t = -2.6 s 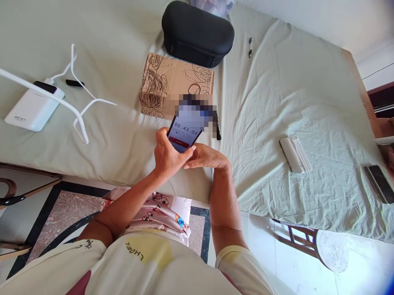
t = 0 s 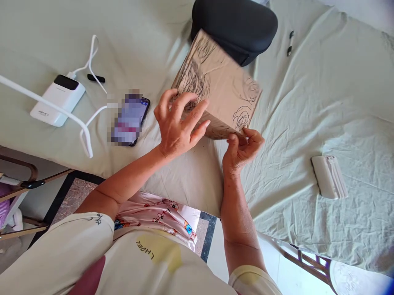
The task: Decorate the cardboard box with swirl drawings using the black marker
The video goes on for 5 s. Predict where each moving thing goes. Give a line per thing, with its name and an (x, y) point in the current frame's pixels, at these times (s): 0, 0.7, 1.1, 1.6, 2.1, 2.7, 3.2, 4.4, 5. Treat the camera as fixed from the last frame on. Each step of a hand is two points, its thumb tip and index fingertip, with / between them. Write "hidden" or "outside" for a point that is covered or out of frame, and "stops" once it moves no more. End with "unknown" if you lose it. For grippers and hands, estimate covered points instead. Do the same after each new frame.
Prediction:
cardboard box with swirl drawings: (217, 87) (214, 90) (223, 98) (222, 93) (237, 87) (235, 85) (224, 86) (215, 95) (212, 96)
left hand: (209, 121)/(205, 104) (219, 145)/(222, 127) (207, 137)/(213, 134) (207, 130)/(199, 121) (198, 126)/(194, 121) (194, 123)/(190, 123) (194, 116)/(182, 101) (185, 108)/(171, 86) (182, 105)/(170, 85)
right hand: (233, 135)/(242, 130) (217, 143)/(216, 130) (250, 135)/(266, 123) (238, 133)/(237, 131) (246, 134)/(260, 125) (220, 136)/(230, 135) (228, 138)/(230, 138) (205, 138)/(222, 116) (229, 133)/(227, 131)

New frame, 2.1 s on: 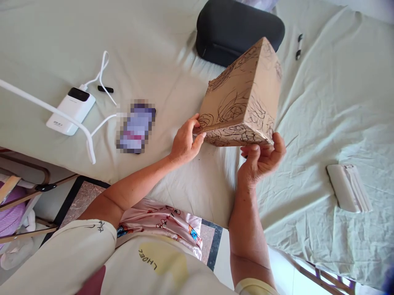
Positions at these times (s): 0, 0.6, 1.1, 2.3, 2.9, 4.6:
cardboard box with swirl drawings: (241, 97) (239, 95) (225, 96) (217, 103) (213, 105) (218, 106)
left hand: (203, 134)/(198, 129) (198, 130)/(194, 131) (198, 126)/(186, 110) (189, 117)/(176, 96) (186, 116)/(174, 96) (195, 120)/(180, 101)
right hand: (252, 144)/(267, 134) (225, 144)/(235, 143) (234, 147)/(235, 146) (210, 145)/(227, 123) (234, 141)/(232, 138) unknown

